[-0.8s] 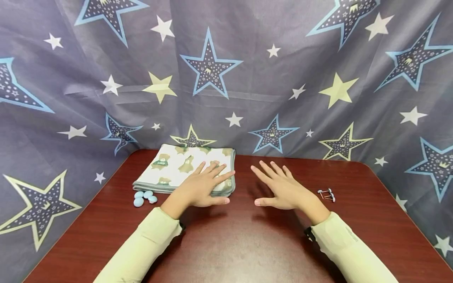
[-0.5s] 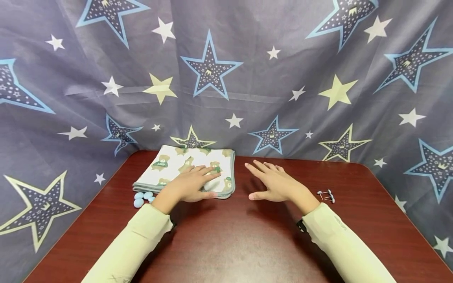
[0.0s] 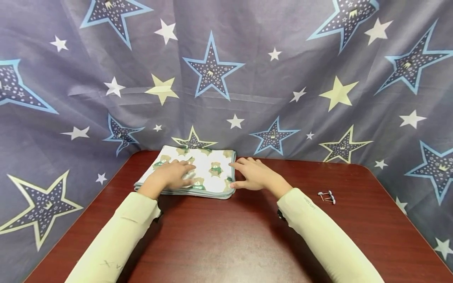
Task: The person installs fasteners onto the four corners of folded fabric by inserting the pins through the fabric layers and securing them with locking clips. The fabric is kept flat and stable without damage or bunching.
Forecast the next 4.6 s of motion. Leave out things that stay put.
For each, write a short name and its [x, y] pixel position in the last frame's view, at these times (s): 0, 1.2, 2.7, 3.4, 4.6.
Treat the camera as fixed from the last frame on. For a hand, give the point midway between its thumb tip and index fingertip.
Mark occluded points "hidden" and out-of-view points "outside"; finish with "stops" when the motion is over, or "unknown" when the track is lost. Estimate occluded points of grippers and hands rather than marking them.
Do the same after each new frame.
folded teddy-bear print cloth: [189, 171] [193, 171] [204, 173] [215, 175] [238, 178]
left hand: [190, 174] [179, 176] [194, 177] [205, 179] [226, 182]
right hand: [224, 174] [202, 179] [218, 181] [230, 184] [252, 188]

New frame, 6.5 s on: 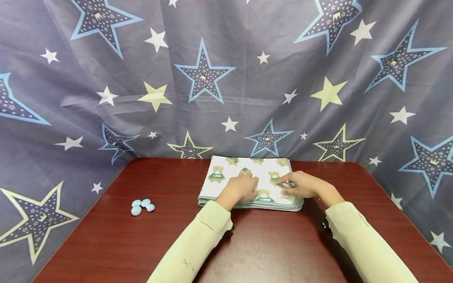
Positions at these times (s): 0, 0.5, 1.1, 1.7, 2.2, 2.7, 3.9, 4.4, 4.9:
small metal pin with pale blue head: [316, 194] [316, 194] [316, 194] hidden hidden [306, 179] [293, 176] [291, 173] [279, 180]
left hand: [251, 188] [271, 199] [274, 204] [273, 198] [275, 193] [273, 189] [269, 187] stops
right hand: [273, 187] [289, 183] [308, 188] [305, 192] [301, 183] [297, 181] [283, 177] [284, 171] [274, 180]

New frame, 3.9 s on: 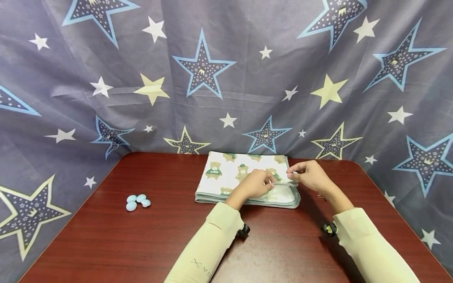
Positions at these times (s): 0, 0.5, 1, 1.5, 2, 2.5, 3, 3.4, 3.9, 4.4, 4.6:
small metal pin with pale blue head: [292, 174] [290, 171] [278, 178] [285, 181] [285, 179] [284, 175] [281, 172] hidden hidden hidden hidden
right hand: [281, 174] [283, 169] [273, 178] [280, 181] [279, 178] [277, 174] [274, 172] [274, 168] [275, 171] [277, 172] [279, 173]

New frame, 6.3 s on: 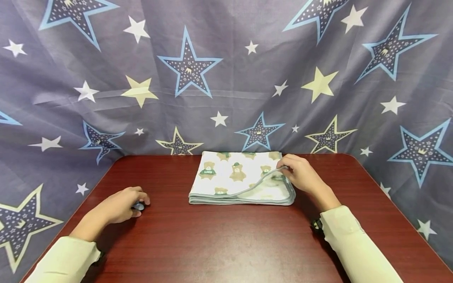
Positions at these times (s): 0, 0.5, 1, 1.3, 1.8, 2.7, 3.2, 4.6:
light blue round locking cap: [139, 207] [144, 202] [161, 183] [179, 173] [211, 163] [256, 160] [267, 162] [270, 165]
left hand: [141, 208] [145, 203] [161, 183] [177, 173] [208, 163] [251, 160] [262, 162] [264, 165]

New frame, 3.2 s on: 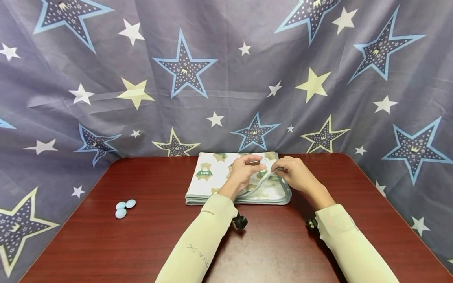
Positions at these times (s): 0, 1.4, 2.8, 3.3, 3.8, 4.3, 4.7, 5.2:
left hand: [258, 162] [260, 165] [262, 175] [237, 158] [218, 159] [214, 161] [213, 158] [238, 167]
right hand: [268, 171] [267, 171] [268, 171] [279, 161] [292, 172] [304, 181] [304, 184] [295, 177]

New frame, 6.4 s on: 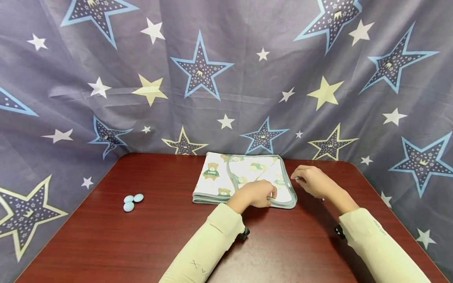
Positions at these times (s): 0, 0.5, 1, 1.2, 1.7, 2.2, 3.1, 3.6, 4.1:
small metal pin with pale blue head: [297, 178] [288, 180] [285, 180] [284, 180] [285, 179] [283, 178] [278, 173] hidden hidden
left hand: [264, 200] [271, 194] [270, 182] [269, 178] [266, 173] [267, 174] stops
right hand: [288, 179] [282, 181] [279, 180] [278, 181] [277, 173] [275, 172] stops

